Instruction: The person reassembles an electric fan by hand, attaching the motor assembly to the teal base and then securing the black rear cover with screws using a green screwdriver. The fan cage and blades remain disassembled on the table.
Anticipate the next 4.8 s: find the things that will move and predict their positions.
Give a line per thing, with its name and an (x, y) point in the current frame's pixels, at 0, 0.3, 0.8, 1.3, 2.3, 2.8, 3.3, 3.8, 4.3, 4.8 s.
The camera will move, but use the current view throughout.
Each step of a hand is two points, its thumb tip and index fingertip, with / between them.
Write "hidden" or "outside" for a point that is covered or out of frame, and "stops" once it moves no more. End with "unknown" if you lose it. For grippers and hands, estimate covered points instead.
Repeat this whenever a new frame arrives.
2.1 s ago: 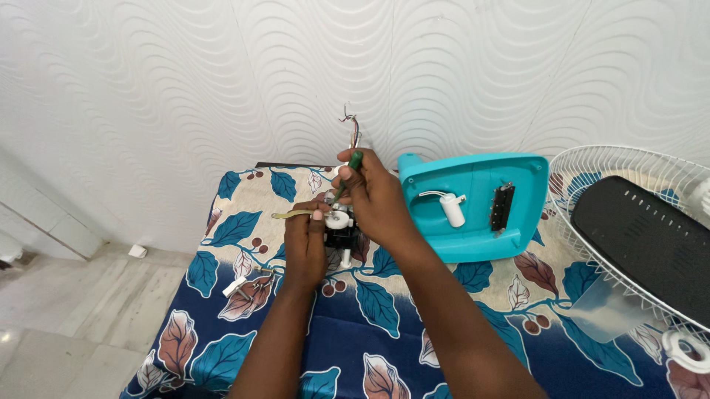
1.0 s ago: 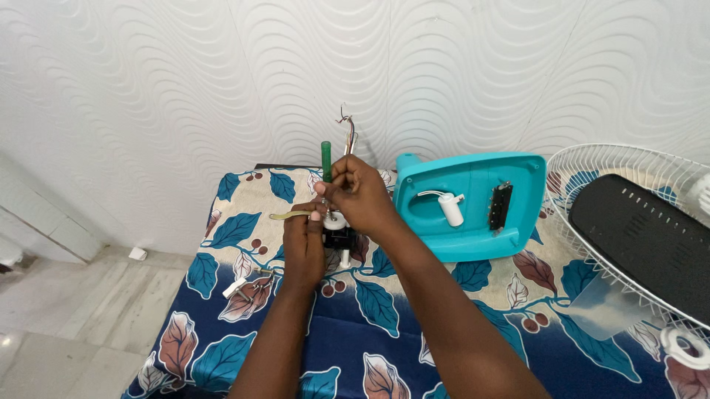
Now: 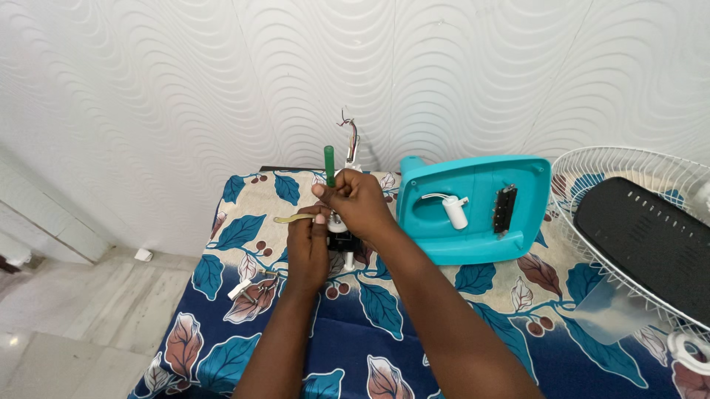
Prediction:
left hand: (319, 217)/(327, 213) (322, 216)/(328, 214) (321, 216)/(329, 213) (323, 216)/(329, 214) (323, 216)/(330, 213) (336, 221)/(330, 212) (356, 232)/(331, 213) stops
right hand: (315, 189)/(339, 199) (323, 186)/(329, 194) (323, 187)/(326, 189) (331, 181)/(339, 153) (334, 179)/(328, 166) (333, 183)/(325, 177) (331, 196)/(327, 129) (326, 174)/(318, 142) (321, 173)/(321, 143) (323, 173)/(331, 143)

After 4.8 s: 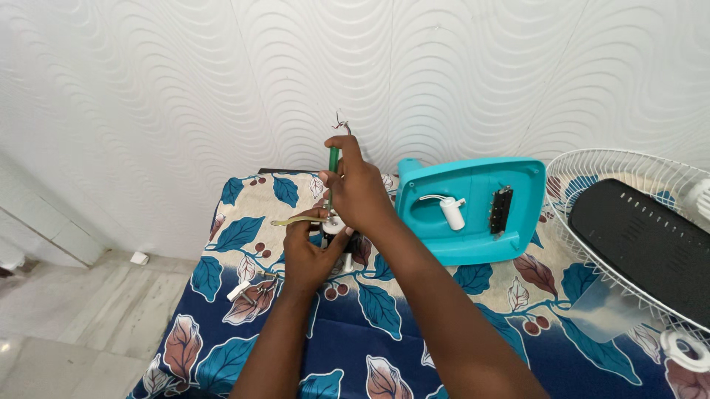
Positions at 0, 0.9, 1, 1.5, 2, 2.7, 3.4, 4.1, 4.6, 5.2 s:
green screwdriver: (332, 175) (369, 242) (367, 244) (367, 249) (368, 250) (361, 254) (400, 237) (404, 232) (401, 236) hidden
fan motor assembly with wires: (336, 226) (342, 218) (341, 217) (345, 218) (346, 219) (332, 217) (330, 217) (329, 216) (311, 210) (309, 213)
teal fan base: (469, 212) (469, 212) (469, 212) (469, 212) (469, 212) (469, 212) (469, 212) (469, 212) (468, 213) (442, 216)
left hand: (350, 231)/(327, 215) (350, 229)/(335, 213) (349, 230)/(337, 211) (341, 227)/(339, 209) (337, 229)/(333, 196) (331, 220)/(323, 209) (317, 216)/(309, 209) (342, 225)/(308, 215) (324, 215)/(288, 206) (323, 216)/(284, 210)
right hand: (323, 174)/(331, 144) (358, 243)/(361, 233) (358, 246)/(362, 235) (345, 252)/(360, 234) (346, 256)/(359, 240) (343, 256)/(351, 244) (376, 225)/(393, 235) (386, 222)/(399, 232) (389, 221)/(401, 230) (360, 231)/(375, 241)

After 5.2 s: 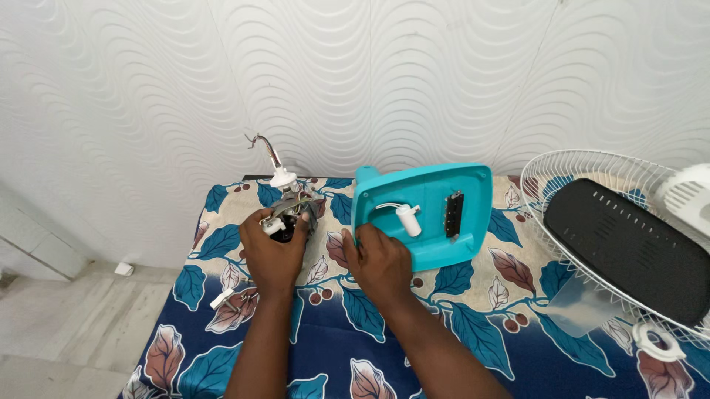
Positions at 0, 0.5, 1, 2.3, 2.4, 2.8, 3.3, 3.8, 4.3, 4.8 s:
black vented cover plate: (625, 247) (625, 247) (625, 247) (625, 247) (625, 247) (626, 251) (636, 236) (543, 137) (535, 124) (489, 138)
left hand: (307, 219)/(268, 214) (361, 248)/(347, 218) (364, 246)/(359, 238) (357, 233)/(354, 234) (356, 232)/(353, 234) (356, 232)/(352, 233) (357, 231)/(353, 233) (356, 232)/(354, 219) stops
right hand: (343, 233)/(359, 242) (364, 224)/(368, 240) (487, 198)/(478, 219) (518, 193)/(525, 199) (532, 198)/(546, 198) (524, 217)/(573, 212) (555, 206)/(590, 202) (527, 183)/(542, 185) (518, 192)/(543, 181) (525, 188)/(529, 178)

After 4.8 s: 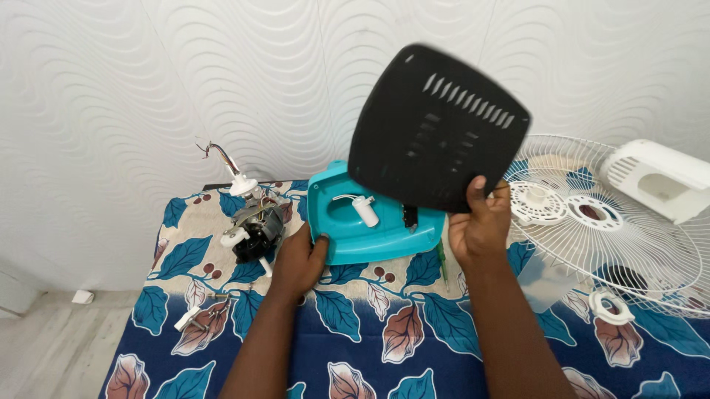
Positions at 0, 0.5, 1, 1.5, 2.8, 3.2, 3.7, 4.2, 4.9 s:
black vented cover plate: (439, 131) (393, 197) (394, 217) (384, 214) (374, 217) (374, 218) (377, 212) (377, 218) (373, 220)
left hand: (324, 236)/(323, 225) (325, 228)/(318, 216) (307, 219)/(320, 213) (331, 227)/(321, 216) (314, 220)/(317, 218) (307, 220)/(316, 216) (299, 221)/(316, 214) (298, 221)/(316, 215) (310, 222)/(317, 226)
right hand: (479, 176)/(483, 166) (450, 193)/(460, 191) (460, 196)/(462, 195) (453, 199)/(453, 208) (435, 197)/(445, 197) (442, 195)/(444, 197) (447, 195)/(448, 196) (444, 197)/(446, 198) (436, 196)/(442, 197)

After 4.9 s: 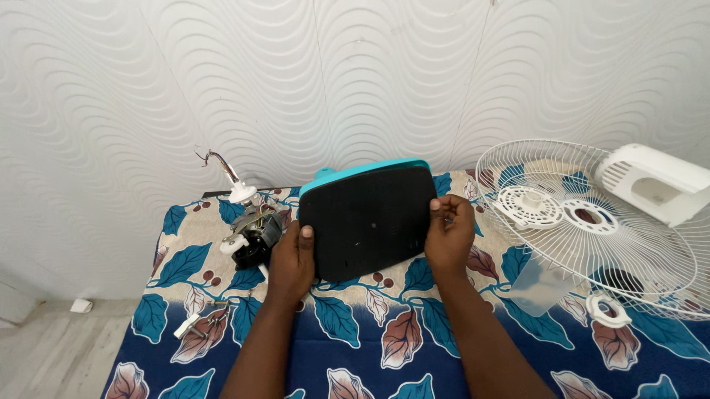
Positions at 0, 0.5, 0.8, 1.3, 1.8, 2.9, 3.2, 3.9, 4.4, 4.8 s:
black vented cover plate: (369, 224) (367, 223) (368, 228) (368, 239) (352, 215) (343, 210) (375, 228) (369, 233) (369, 230) (367, 228)
left hand: (308, 226)/(314, 230) (306, 225)/(314, 228) (302, 226)/(313, 221) (301, 232)/(285, 208) (278, 233)/(286, 224) (283, 228)/(294, 236) (293, 230)/(297, 232) (303, 223)/(297, 202) (300, 223)/(310, 209) (301, 224)/(308, 207)
right hand: (433, 201)/(439, 201) (431, 198)/(423, 194) (433, 199)/(439, 199) (440, 199)/(439, 202) (412, 218)/(412, 199) (396, 240)/(394, 214) (434, 201)/(436, 193) (432, 208)/(437, 191) (436, 199)/(440, 194) (433, 196)/(439, 192)

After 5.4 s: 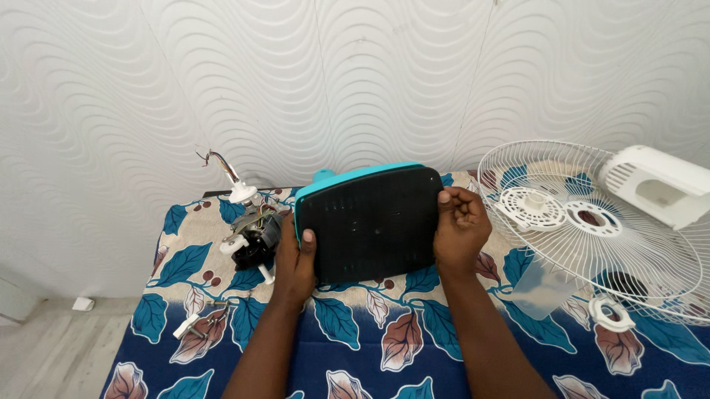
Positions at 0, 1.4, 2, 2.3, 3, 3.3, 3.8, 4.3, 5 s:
left hand: (307, 229)/(310, 208) (302, 225)/(310, 206) (297, 227)/(309, 208) (296, 227)/(313, 203) (294, 225)/(315, 208) (289, 226)/(317, 208) (312, 227)/(319, 210) (316, 229)/(320, 215) (309, 227)/(319, 211)
right hand: (441, 193)/(446, 190) (423, 199)/(430, 183) (428, 198)/(423, 204) (435, 197)/(437, 195) (461, 201)/(450, 214) (453, 200)/(445, 214) (447, 196)/(446, 208) (449, 194)/(448, 207) (433, 193)/(432, 184)

